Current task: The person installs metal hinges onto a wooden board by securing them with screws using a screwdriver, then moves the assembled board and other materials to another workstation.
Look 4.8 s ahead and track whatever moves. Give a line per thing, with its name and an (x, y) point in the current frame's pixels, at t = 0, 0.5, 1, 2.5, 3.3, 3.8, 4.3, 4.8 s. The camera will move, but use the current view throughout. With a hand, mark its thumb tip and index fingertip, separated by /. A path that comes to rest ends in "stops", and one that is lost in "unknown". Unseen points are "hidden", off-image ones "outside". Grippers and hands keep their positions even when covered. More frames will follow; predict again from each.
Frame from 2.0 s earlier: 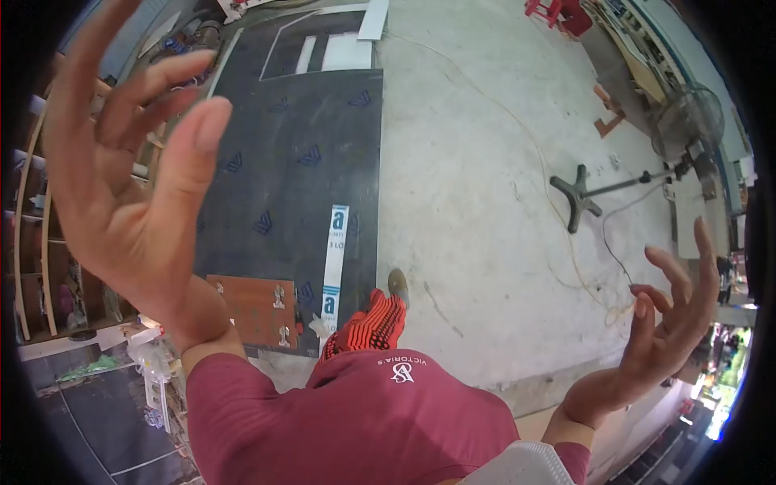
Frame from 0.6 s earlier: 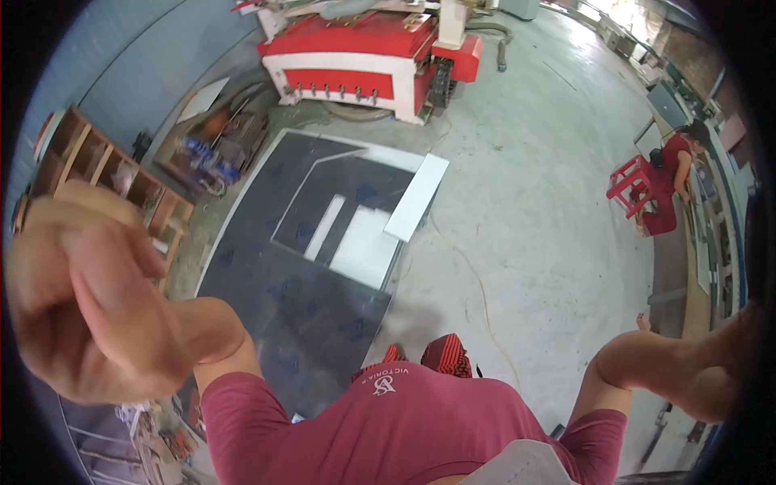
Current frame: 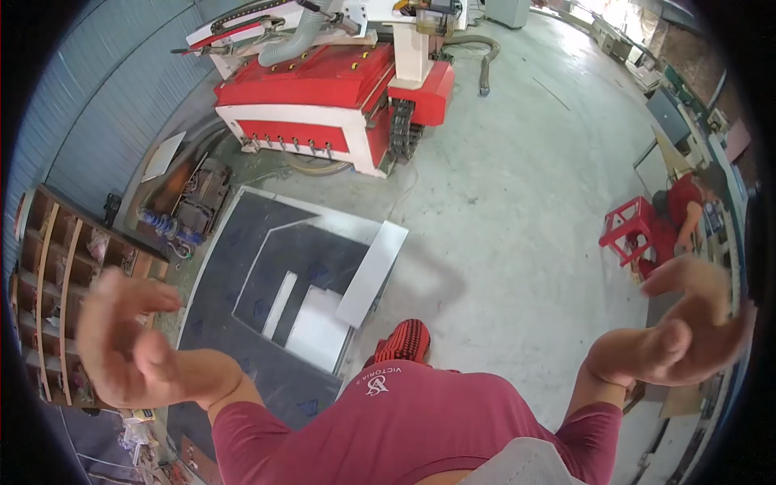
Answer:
left hand: (149, 341)/(98, 260) (410, 13)/(405, 6) (487, 7)/(486, 1) (489, 6)/(488, 7) outside outside (527, 52)/(526, 51) (555, 43)/(553, 44)
right hand: (671, 330)/(710, 250) (577, 49)/(578, 46) (603, 41)/(602, 39) outside outside outside (584, 15)/(585, 13) (605, 33)/(606, 34)

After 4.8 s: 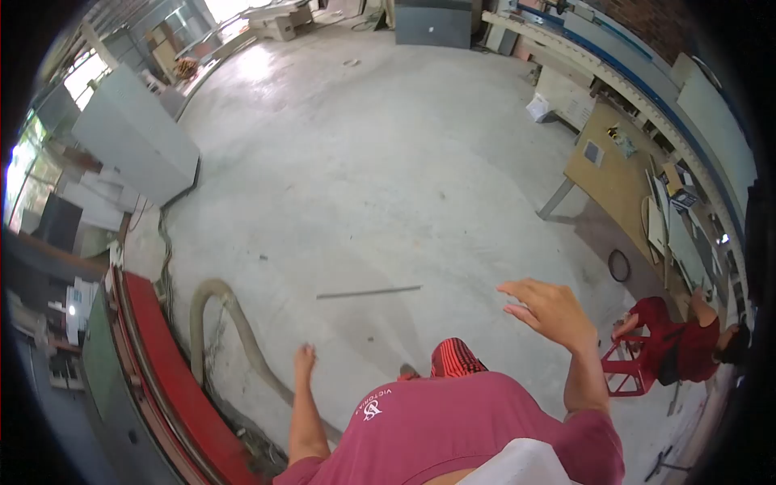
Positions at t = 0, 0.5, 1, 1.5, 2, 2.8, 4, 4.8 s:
left hand: (315, 352)/(312, 349) (390, 247)/(381, 246) (379, 135)/(373, 141) outside outside outside (342, 9)/(339, 13) outside
right hand: (509, 313)/(506, 293) (500, 84)/(498, 79) (487, 112)/(489, 115) (497, 50)/(498, 54) outside outside outside outside

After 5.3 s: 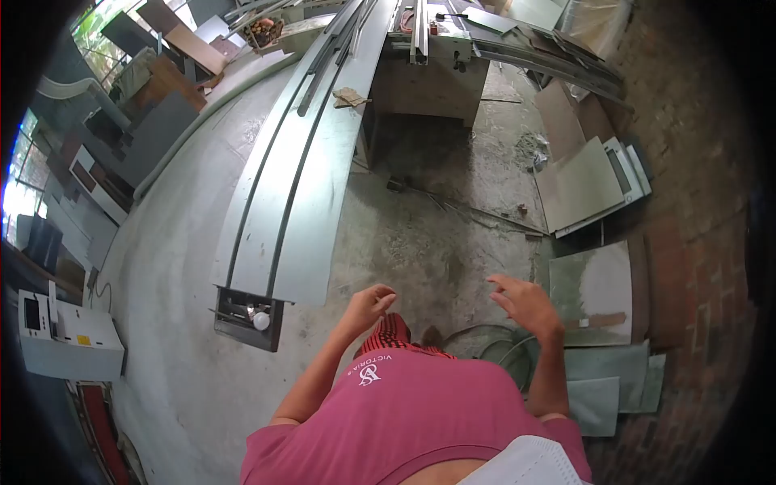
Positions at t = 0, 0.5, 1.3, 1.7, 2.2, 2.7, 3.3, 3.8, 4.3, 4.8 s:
long dark gray strip: (355, 24) (355, 24) (355, 24) (360, 15) (359, 13) (373, 44) (389, 85) (397, 100) (400, 111) (426, 166)
left hand: (394, 297)/(392, 296) (378, 148)/(376, 151) (355, 47)/(344, 49) (356, 47)/(348, 47) (352, 43)/(347, 51) (380, 173)/(383, 182) (434, 250)/(422, 261) (443, 252)/(435, 260) (435, 337)/(432, 344) (434, 425)/(428, 428)
right hand: (496, 295)/(497, 281) (472, 168)/(470, 164) (442, 87)/(438, 88) (443, 68)/(440, 70) (416, 69)/(410, 71) (387, 65)/(385, 80) (383, 99)/(383, 111) (387, 96)/(387, 100) (397, 127)/(397, 130) (427, 214)/(426, 216)

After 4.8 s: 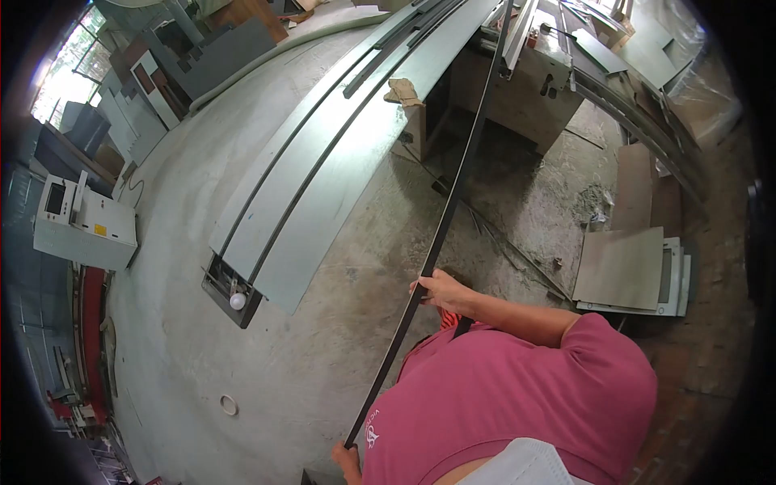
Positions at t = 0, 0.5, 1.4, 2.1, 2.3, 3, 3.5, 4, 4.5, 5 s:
long dark gray strip: (446, 218) (449, 267) (432, 269) (347, 353) (328, 365) (327, 356) (366, 305) (362, 312) (352, 321) (349, 329)
left hand: (353, 446)/(347, 446) (344, 472)/(337, 470) (306, 482)/(304, 480) outside outside (236, 482)/(232, 481) (248, 468)/(242, 466) (264, 451)/(257, 450) (276, 425)/(270, 423) (297, 420)/(287, 414)
right hand: (419, 278)/(418, 278) (413, 332)/(410, 334) (380, 362)/(378, 361) (299, 431)/(305, 427) (295, 424)/(295, 419) (312, 391)/(313, 387) (313, 409)/(319, 403) (312, 415)/(320, 407) (305, 406)/(311, 397) (309, 380)/(308, 385)

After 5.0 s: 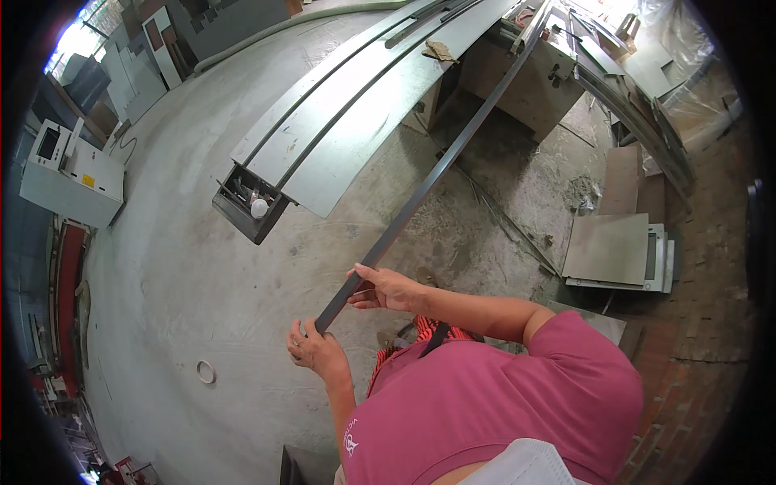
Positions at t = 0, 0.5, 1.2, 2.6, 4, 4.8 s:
long dark gray strip: (467, 133) (475, 140) (499, 137) (527, 41) (529, 1) outside
left hand: (324, 334)/(314, 324) (323, 349)/(323, 348) (377, 332)/(378, 331) (455, 177)/(447, 182) (512, 75)/(504, 81) (527, 52)/(517, 56)
right hand: (358, 265)/(351, 277) (376, 268)/(368, 281) (438, 247)/(414, 260) (472, 146)/(450, 160) (512, 66)/(511, 73) (527, 50)/(525, 52)

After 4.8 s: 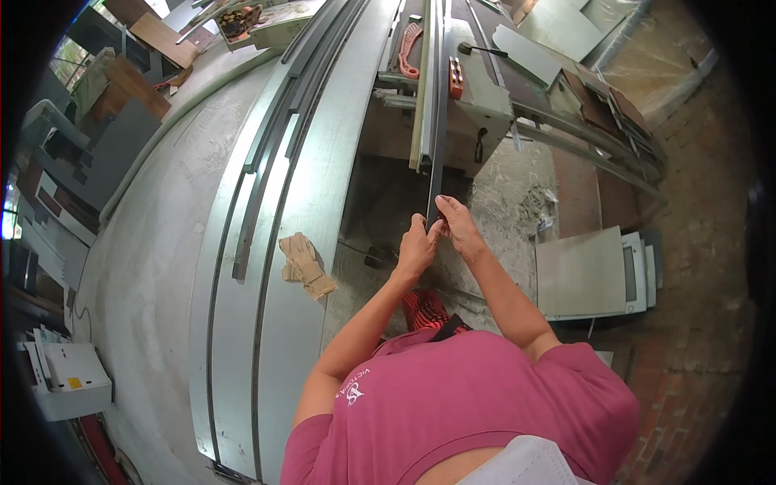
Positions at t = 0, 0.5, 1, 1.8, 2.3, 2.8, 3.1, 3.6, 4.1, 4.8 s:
long dark gray strip: (443, 82) (443, 66) (444, 52) (449, 32) (495, 34) (485, 29) (496, 36) (494, 46) stops
long dark gray strip: (319, 73) (319, 73) (319, 73) (319, 73) (319, 73) (324, 76) (324, 70) (360, 79) (392, 168) (418, 287)
left hand: (441, 222)/(424, 227) (452, 166)/(439, 171) (444, 165)/(440, 176) (390, 260)/(386, 264) (395, 273)/(393, 286) (299, 141)/(287, 141) (300, 140)/(288, 139) (352, 168)/(345, 179) (410, 360)/(395, 359) (422, 481)/(425, 470)
right hand: (439, 199)/(435, 198) (459, 163)/(443, 151) (459, 126)/(447, 118) (461, 92)/(452, 81) (540, 86)/(529, 76) (548, 118)/(540, 107) (550, 119)/(544, 104) (485, 173)/(478, 162) (436, 337)/(428, 319) (431, 472)/(427, 463)

